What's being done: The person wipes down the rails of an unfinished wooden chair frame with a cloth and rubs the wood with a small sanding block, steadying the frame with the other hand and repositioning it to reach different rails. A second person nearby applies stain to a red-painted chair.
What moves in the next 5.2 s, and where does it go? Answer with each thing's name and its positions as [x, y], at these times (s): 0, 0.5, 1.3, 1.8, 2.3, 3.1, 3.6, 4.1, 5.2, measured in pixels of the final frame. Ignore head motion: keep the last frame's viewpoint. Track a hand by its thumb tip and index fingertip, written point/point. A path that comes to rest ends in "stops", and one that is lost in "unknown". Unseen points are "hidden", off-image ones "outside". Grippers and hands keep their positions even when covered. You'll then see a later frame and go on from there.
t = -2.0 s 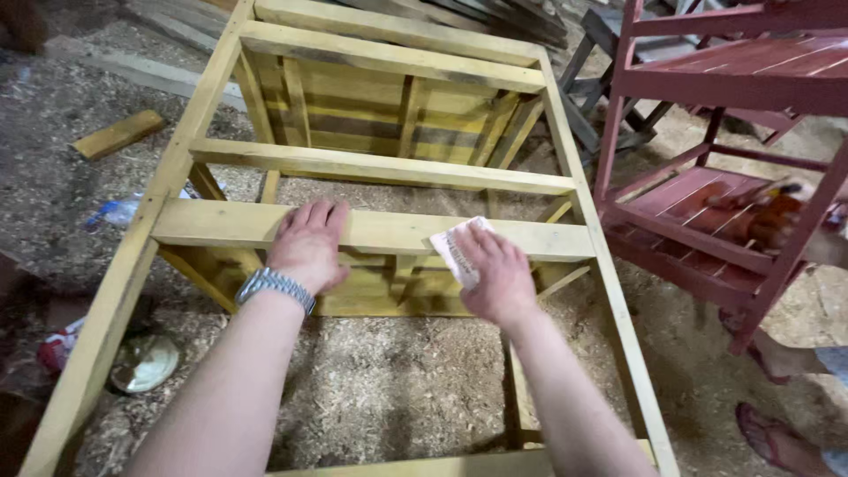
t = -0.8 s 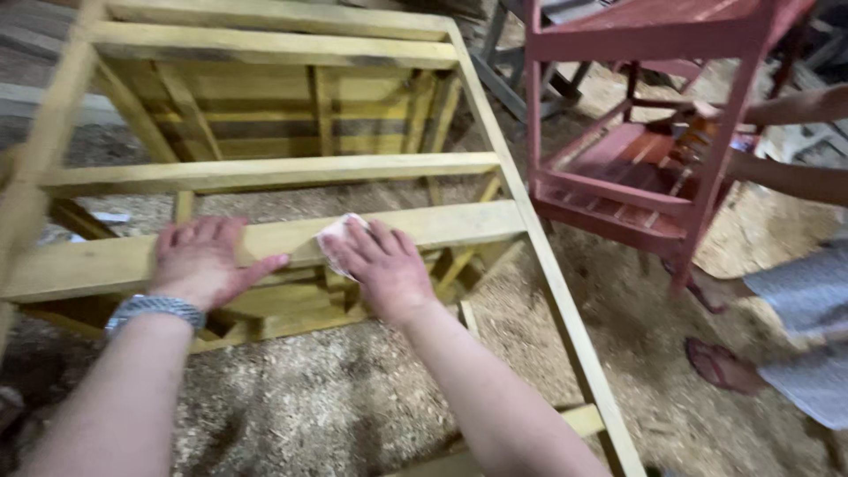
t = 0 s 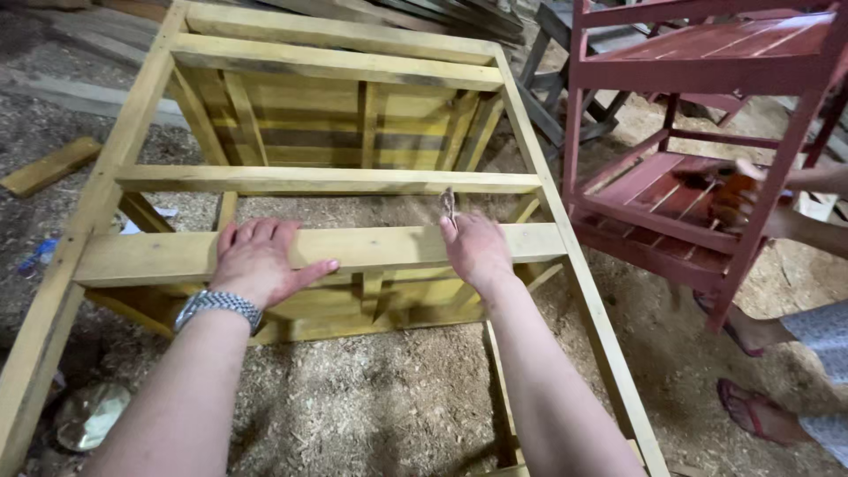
small pinkish-white piece of sandpaper: [449, 207] [474, 201] [345, 231] [432, 224] [444, 220] [442, 223] [474, 241] [475, 249] [432, 238]
left hand: [339, 264]/[294, 221] [339, 263]/[294, 222] [335, 266]/[292, 218] [336, 264]/[294, 219] [328, 264]/[287, 222] [340, 262]/[296, 225] [410, 235]/[368, 223] [408, 236]/[366, 223] [395, 235]/[364, 223]
right hand: [455, 218]/[457, 225] [470, 216]/[460, 234] [347, 255]/[350, 222] [425, 244]/[434, 207] [443, 245]/[453, 216] [455, 249]/[458, 227] [486, 261]/[478, 236] [511, 272]/[476, 237] [455, 266]/[444, 226]

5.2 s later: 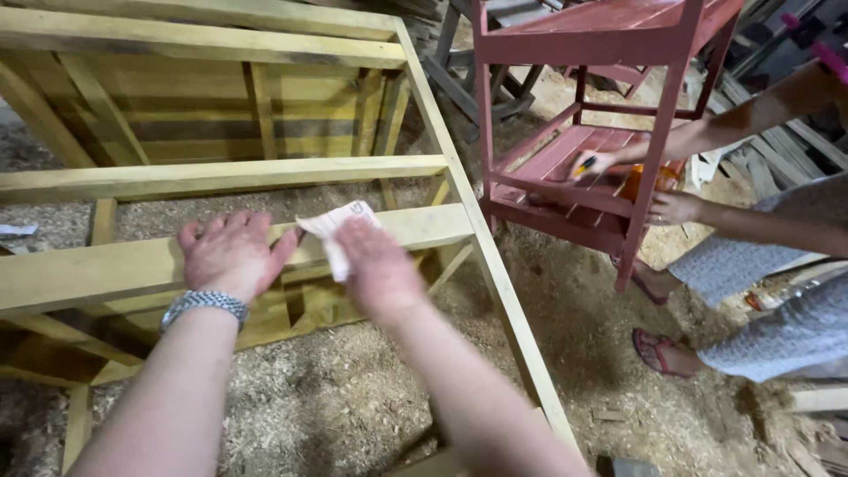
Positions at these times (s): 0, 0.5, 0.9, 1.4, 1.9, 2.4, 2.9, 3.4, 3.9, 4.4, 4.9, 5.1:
small pinkish-white piece of sandpaper: [338, 231] [323, 231] [355, 225] [500, 215] [469, 236] [431, 184] [437, 201] [445, 221] [437, 212] [433, 195] [436, 199] [427, 219]
left hand: [298, 231]/[265, 220] [270, 230]/[258, 231] [271, 227]/[259, 232] [297, 240]/[248, 222] [363, 242]/[307, 217] [361, 241]/[311, 220] [363, 241]/[313, 222] [363, 242]/[314, 219] [364, 242]/[315, 222] [360, 240]/[317, 220] [362, 236]/[325, 218] [312, 244]/[279, 210]
right hand: [365, 257]/[352, 216] [333, 262]/[313, 213] [365, 230]/[383, 221] [494, 238]/[490, 212] [461, 238]/[466, 208] [418, 203]/[434, 168] [436, 218]/[446, 188] [438, 244]/[441, 207] [437, 236]/[448, 200] [435, 219]/[443, 187] [413, 225]/[422, 190] [409, 237]/[413, 200]

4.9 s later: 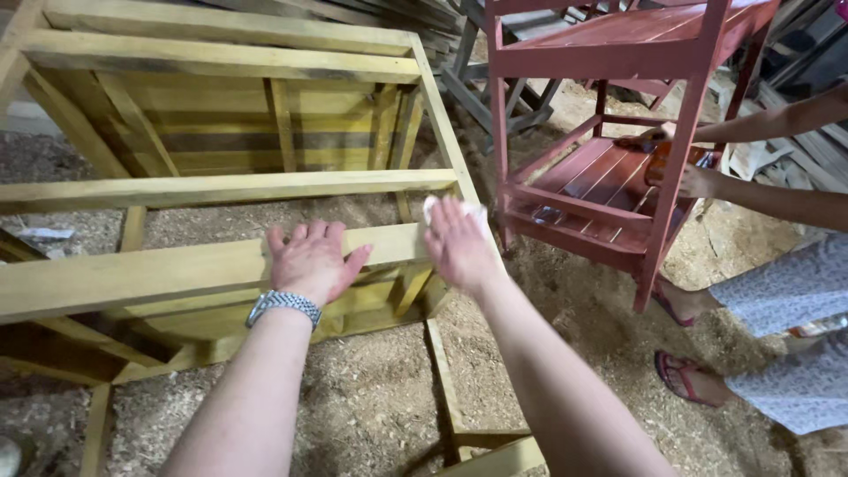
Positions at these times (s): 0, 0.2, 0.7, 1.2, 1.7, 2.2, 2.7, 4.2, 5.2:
small pinkish-white piece of sandpaper: [448, 212] [438, 232] [407, 233] [376, 234] [412, 230] [444, 227] [282, 287] [171, 241] [167, 247]
left hand: [371, 248]/[337, 229] [322, 255]/[292, 220] [284, 258]/[248, 230] [269, 255]/[253, 234] [283, 256]/[262, 233] [284, 259]/[261, 228] [258, 254]/[236, 203] [244, 260]/[251, 241] [221, 262]/[230, 238]
right hand: [424, 237]/[434, 203] [420, 250]/[425, 212] [440, 206]/[437, 201] [311, 226]/[324, 203] [402, 224]/[408, 210] [437, 220]/[441, 205] [260, 226]/[266, 216] [311, 217]/[322, 210] [327, 232]/[338, 221]

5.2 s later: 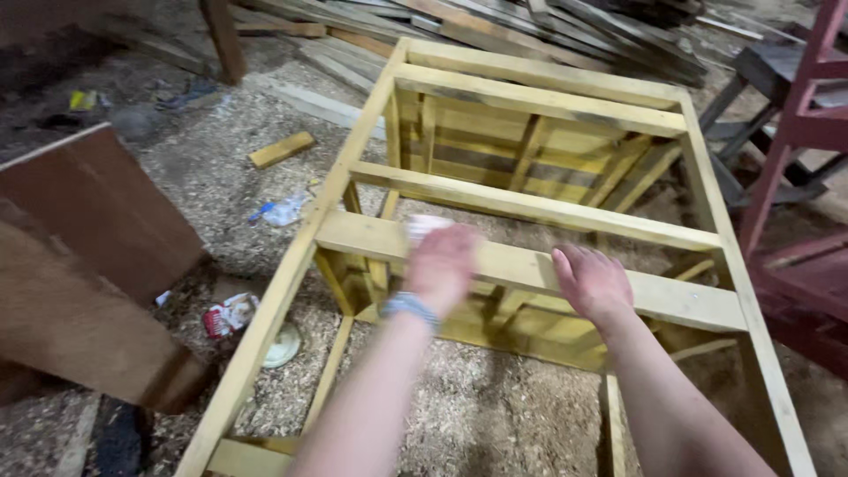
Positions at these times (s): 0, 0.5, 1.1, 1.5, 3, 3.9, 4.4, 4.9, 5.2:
small pinkish-white piece of sandpaper: [425, 231] [392, 226] [376, 219] hidden hidden hidden hidden [315, 281] [316, 299]
left hand: [461, 254]/[466, 237] [408, 238]/[409, 219] [413, 248]/[411, 220] [277, 241]/[273, 241] [329, 223]/[310, 210] [328, 274]/[282, 242] [316, 307]/[273, 268] [333, 304]/[289, 256] [298, 250]/[318, 264]
right hand: [552, 256]/[557, 249] [450, 237]/[458, 215] [436, 238]/[449, 218] [433, 238]/[447, 218] [437, 238]/[453, 229] stops

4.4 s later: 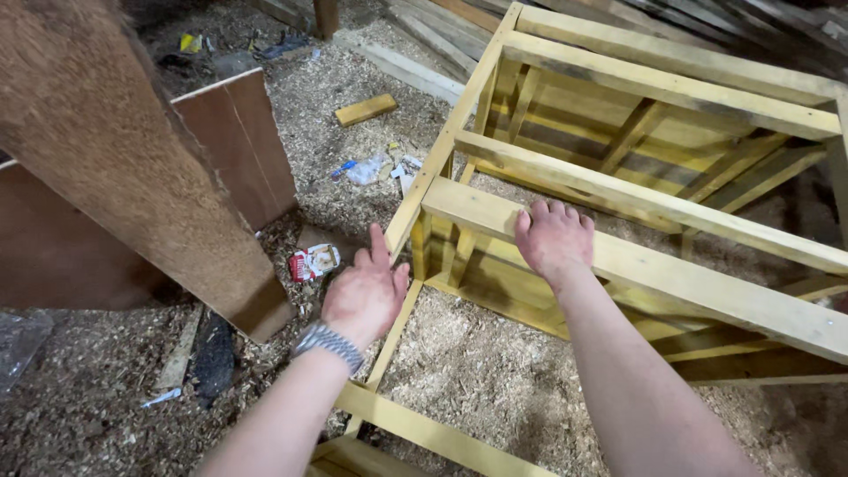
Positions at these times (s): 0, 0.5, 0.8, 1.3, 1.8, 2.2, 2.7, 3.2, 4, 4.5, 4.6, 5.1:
small pinkish-white piece of sandpaper: hidden [403, 243] [396, 260] [392, 238] [398, 231] [397, 217] [408, 242] [395, 248] [408, 219] [410, 207] [410, 235] hidden
left hand: [404, 268]/[367, 225] [418, 268]/[382, 216] [387, 211]/[400, 227] [396, 226]/[394, 236] [405, 235]/[384, 235] [401, 218]/[387, 236] [407, 198]/[403, 230] [388, 229]/[387, 256] [405, 211]/[400, 228] [425, 210]/[400, 211] [418, 200]/[407, 207] [427, 159]/[408, 148]
right hand: [521, 216]/[536, 212] [522, 215]/[537, 207] [520, 216]/[536, 209] [521, 215]/[538, 209] [519, 214]/[537, 206] [515, 216]/[532, 215] [519, 218]/[534, 213] [521, 216]/[536, 212] [494, 222]/[513, 188] stops

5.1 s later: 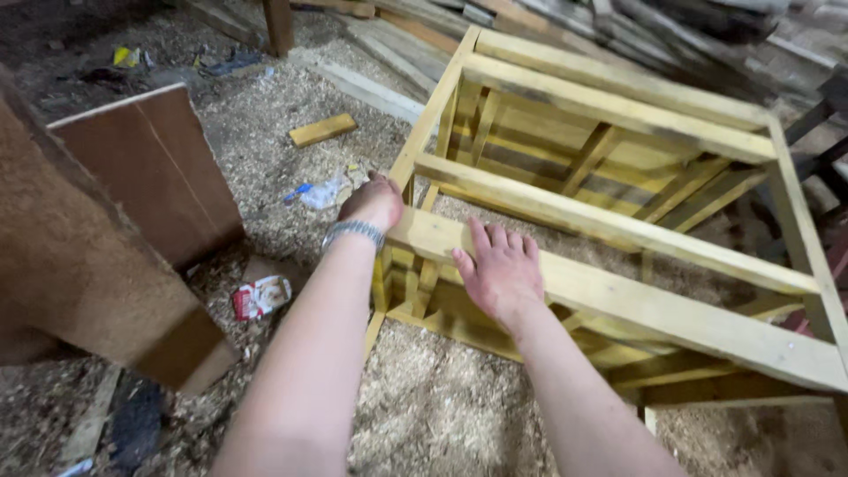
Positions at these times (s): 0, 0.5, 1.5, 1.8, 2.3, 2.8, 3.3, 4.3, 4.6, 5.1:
left hand: [386, 182]/[366, 171] [390, 176]/[379, 185] [385, 187]/[364, 168] [391, 191]/[372, 156] [393, 179]/[376, 178] [396, 185]/[379, 152] [393, 176]/[372, 147] [380, 196]/[368, 199] [385, 192]/[369, 182] [377, 180]/[370, 201]

